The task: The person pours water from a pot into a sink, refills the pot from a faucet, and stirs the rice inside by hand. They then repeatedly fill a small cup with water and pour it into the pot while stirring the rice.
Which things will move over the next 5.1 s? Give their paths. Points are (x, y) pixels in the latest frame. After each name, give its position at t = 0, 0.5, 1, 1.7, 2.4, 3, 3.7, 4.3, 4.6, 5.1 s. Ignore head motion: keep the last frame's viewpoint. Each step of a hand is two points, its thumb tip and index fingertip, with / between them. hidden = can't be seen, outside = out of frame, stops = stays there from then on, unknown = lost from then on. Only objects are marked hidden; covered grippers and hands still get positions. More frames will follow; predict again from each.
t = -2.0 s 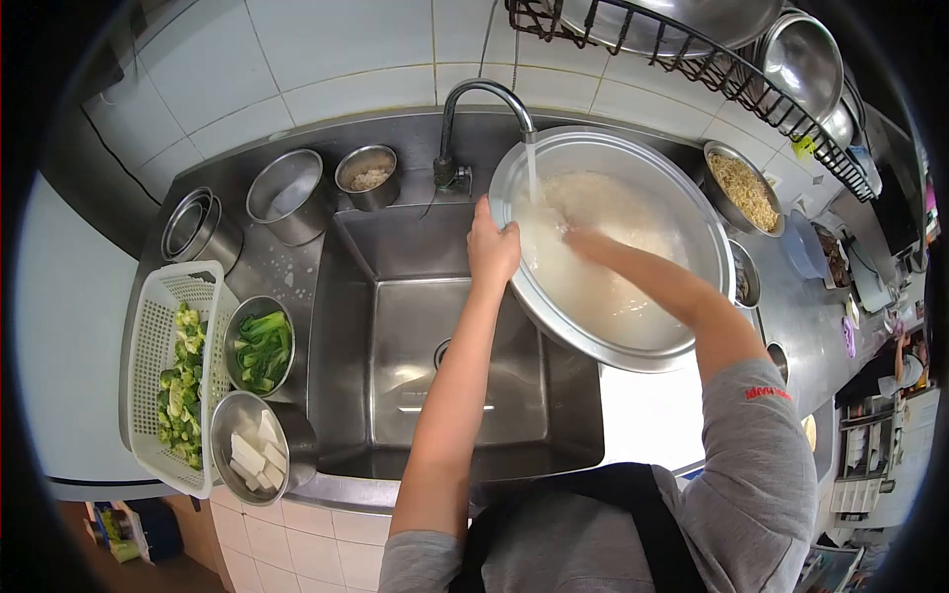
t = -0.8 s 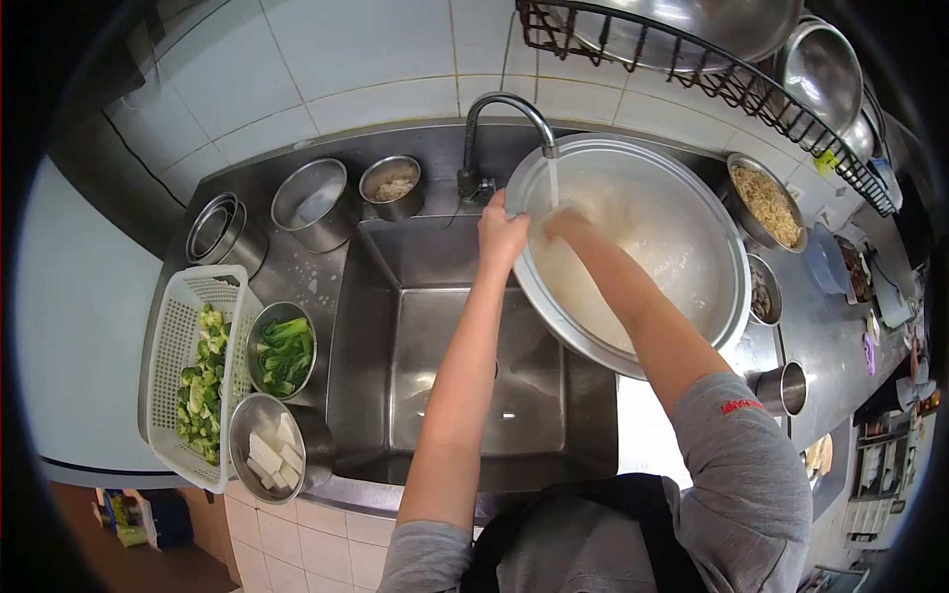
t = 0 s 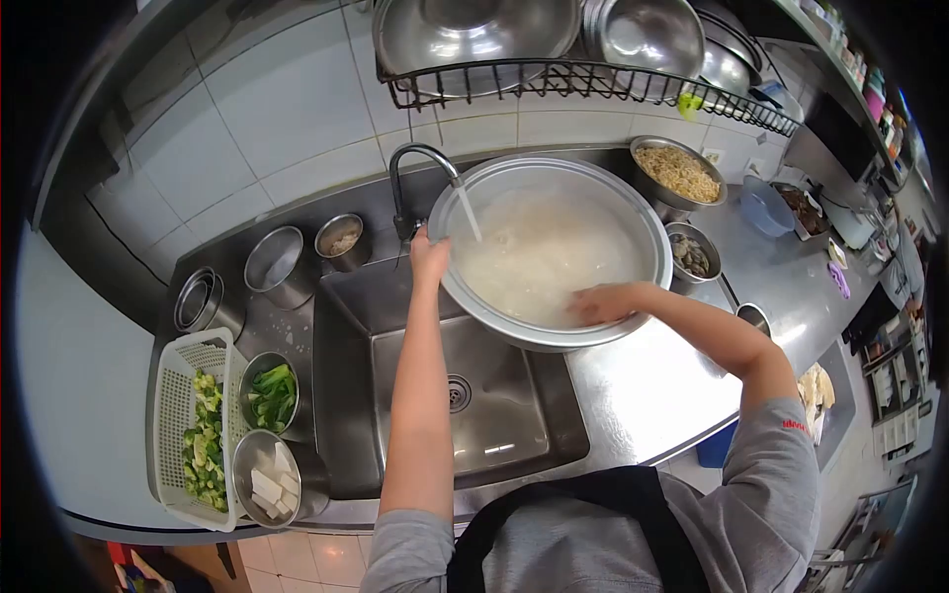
large metal rice pot: (549, 252) (568, 257) (565, 263) (562, 262) (566, 263) (618, 323) (696, 364) (690, 365) (688, 364) (682, 360)
left hand: (446, 237)/(439, 223) (460, 270)/(448, 252) (459, 269)/(449, 257) (425, 238)/(433, 247) (451, 213)/(458, 218) (491, 301)/(484, 294) (563, 380)/(554, 372) (545, 386)/(527, 370) (539, 385)/(521, 371) (532, 385)/(514, 371)
right hand: (585, 320)/(575, 315) (660, 265)/(663, 278) (646, 283)/(653, 283) (667, 283)/(682, 253) (671, 283)/(677, 257) (729, 328)/(726, 293) (814, 295)/(801, 267) (820, 271)/(801, 239) (818, 264)/(800, 230) (814, 253)/(795, 219)

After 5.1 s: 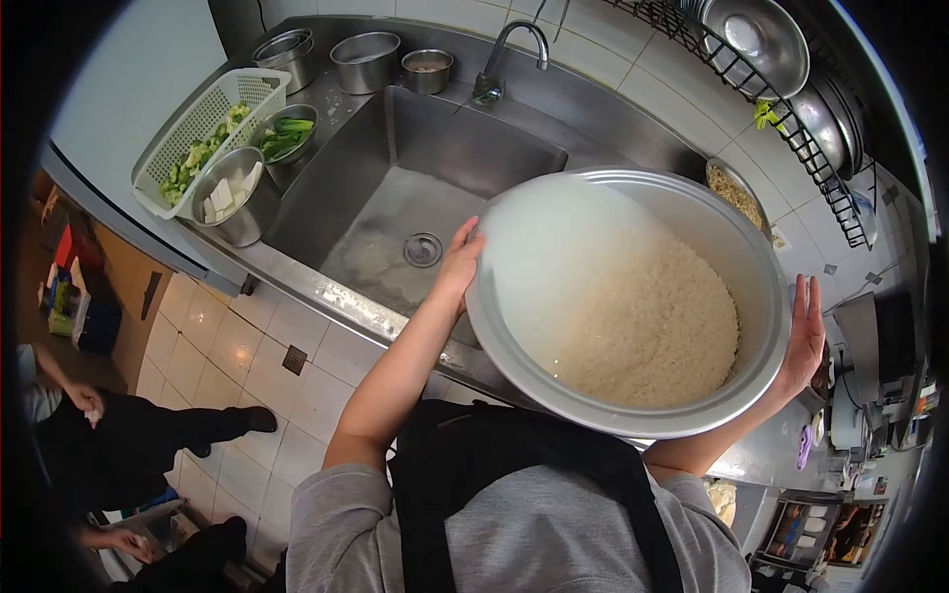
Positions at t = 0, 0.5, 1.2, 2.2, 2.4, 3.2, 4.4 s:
large metal rice pot: (627, 302) (625, 297) (620, 288) (612, 275) (611, 274) (608, 268) (607, 261)
right hand: (815, 316)/(813, 278) (816, 301)/(813, 262) (818, 282)/(813, 241) (820, 252)/(809, 215) (819, 248)/(809, 211) (819, 239)/(806, 200) (816, 222)/(802, 187)

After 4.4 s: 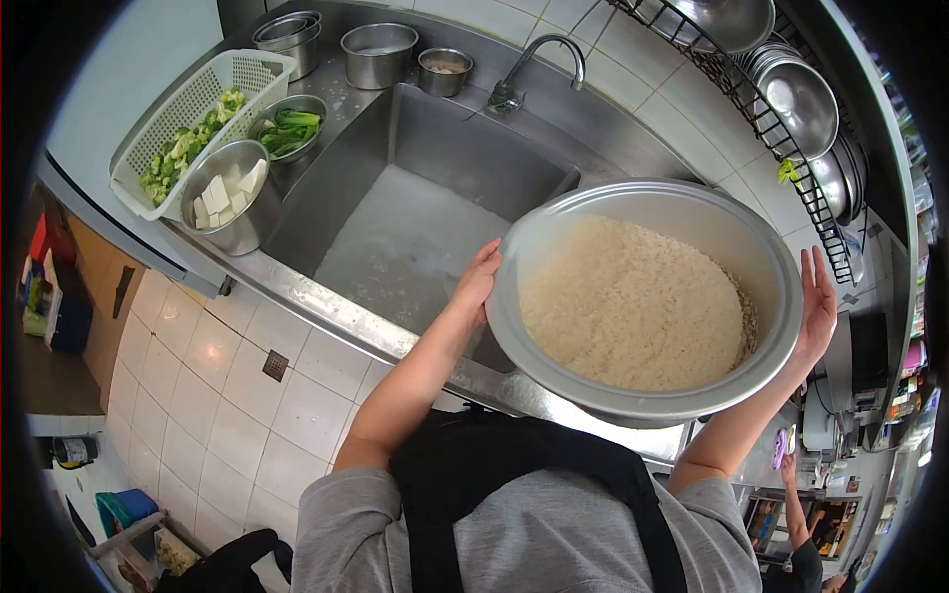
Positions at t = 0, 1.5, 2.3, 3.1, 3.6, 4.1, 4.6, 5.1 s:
large metal rice pot: (644, 299) (643, 294) (641, 296) (623, 323) (620, 267) (629, 237) stops
small steel cup: hidden hidden hidden (775, 405) (775, 405) (721, 392) (616, 363) (517, 176)
left hand: (499, 252)/(502, 241) (495, 250)/(501, 243) (494, 249)/(502, 243) (560, 216)/(559, 204) (556, 242)/(550, 224) (560, 153)/(531, 128) (574, 84)/(559, 38) (544, 94)/(539, 92)
right hand: (822, 279)/(813, 246) (820, 261)/(812, 230) (821, 254)/(811, 224) (729, 391)/(727, 373) (714, 290)/(723, 277) (680, 418)/(701, 403) (613, 397)/(622, 389) (488, 219)/(494, 218)

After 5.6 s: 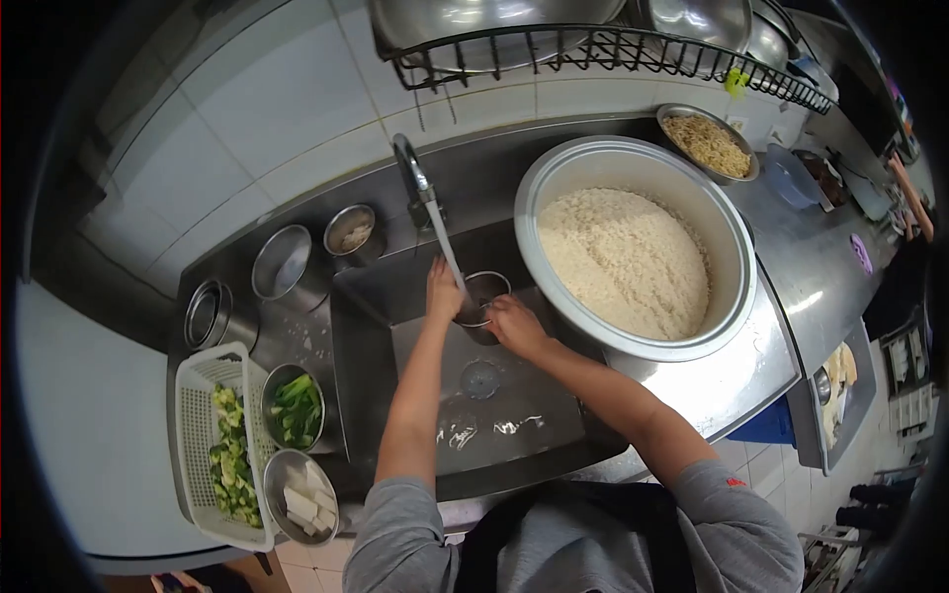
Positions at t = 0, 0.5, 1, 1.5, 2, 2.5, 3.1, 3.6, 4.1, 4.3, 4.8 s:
small steel cup: (483, 304) (468, 332) (495, 318) (502, 306) (501, 297) (503, 314) (505, 330) (508, 328) (503, 327) (506, 329) (493, 316)
left hand: (455, 273)/(445, 253) (445, 332)/(455, 332) (462, 330)/(459, 332) (466, 321)/(466, 324) (467, 306)/(465, 310) (465, 303)/(462, 303) (468, 316)/(462, 316) (475, 316)/(468, 316) (472, 320)/(468, 319) (474, 321)/(468, 322) (460, 307)/(457, 306)
right hand: (487, 326)/(492, 320) (495, 297)/(491, 284) (620, 323)/(623, 322) (542, 211)/(543, 213) (673, 302)/(674, 299) (687, 285)/(682, 274) (699, 260)/(692, 245) (688, 277)/(683, 260) (681, 266)/(683, 251) stops

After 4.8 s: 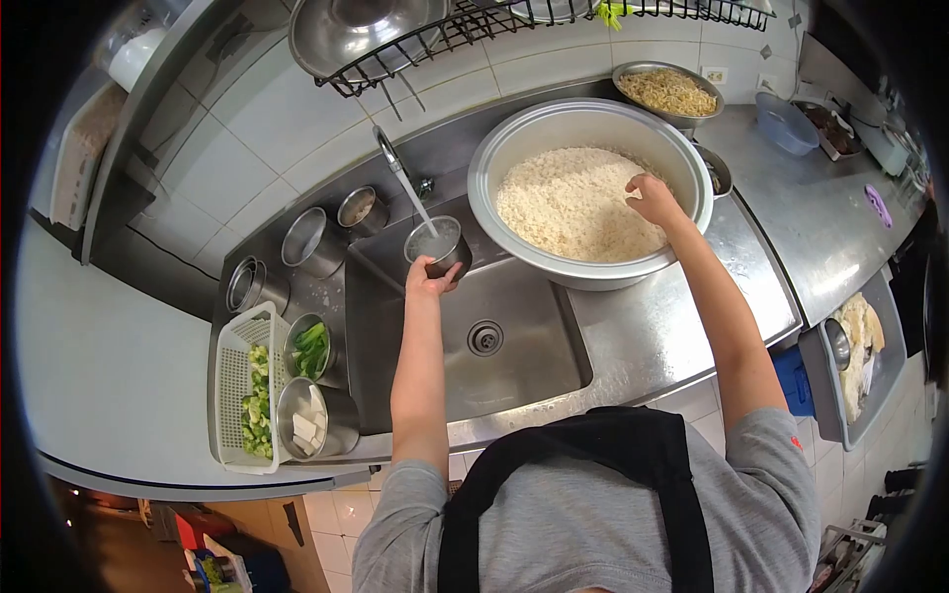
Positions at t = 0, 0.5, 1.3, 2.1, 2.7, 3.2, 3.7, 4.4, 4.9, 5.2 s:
small steel cup: (437, 249) (431, 237) (430, 240) (465, 148) (428, 254) (457, 272) (451, 266) (454, 270) stops
left hand: (433, 255)/(438, 258) (428, 244)/(430, 248) (426, 248)/(428, 250) (472, 177)/(423, 140) (430, 260)/(419, 265) (455, 276)/(456, 282) (448, 272)/(449, 277) (451, 275)/(451, 280) stops
right hand: (629, 201)/(630, 191) (629, 200)/(630, 189) (629, 201)/(630, 190) (523, 194)/(523, 192) (636, 192)/(639, 178) (634, 197)/(637, 189) stops

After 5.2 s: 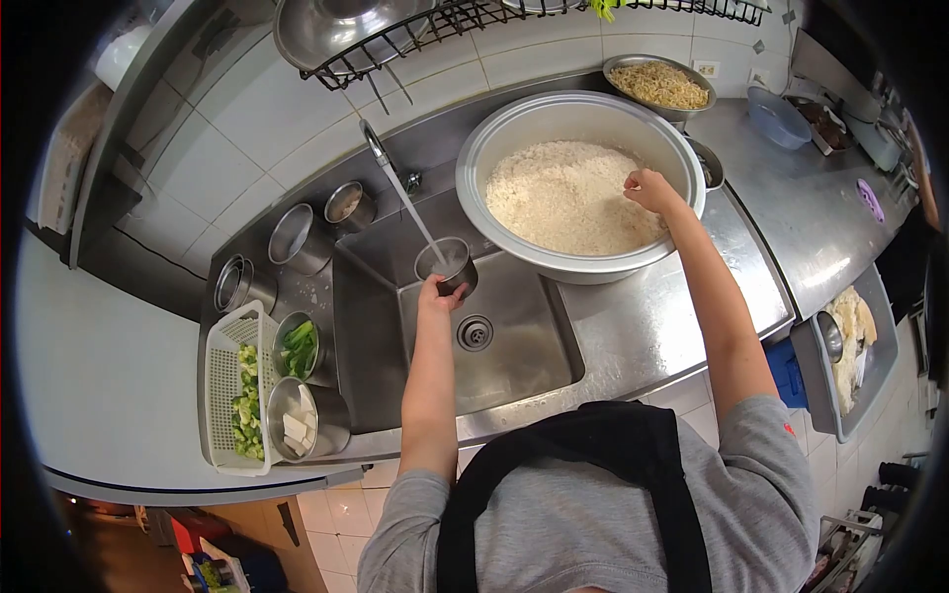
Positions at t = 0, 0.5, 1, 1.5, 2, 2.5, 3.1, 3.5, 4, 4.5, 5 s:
small steel cup: (445, 268) (438, 257) (439, 256) (437, 255) (430, 244) (424, 236) (419, 231) (417, 228) (414, 184) (495, 145) (415, 239)
left hand: (442, 273)/(443, 278) (437, 265)/(438, 267) (436, 263)/(438, 266) (434, 261)/(436, 264) (426, 250)/(429, 256) (419, 243)/(424, 247) (414, 237)/(420, 240) (410, 234)/(416, 238) (415, 191)/(406, 194) (496, 180)/(455, 131) (418, 248)/(410, 247)

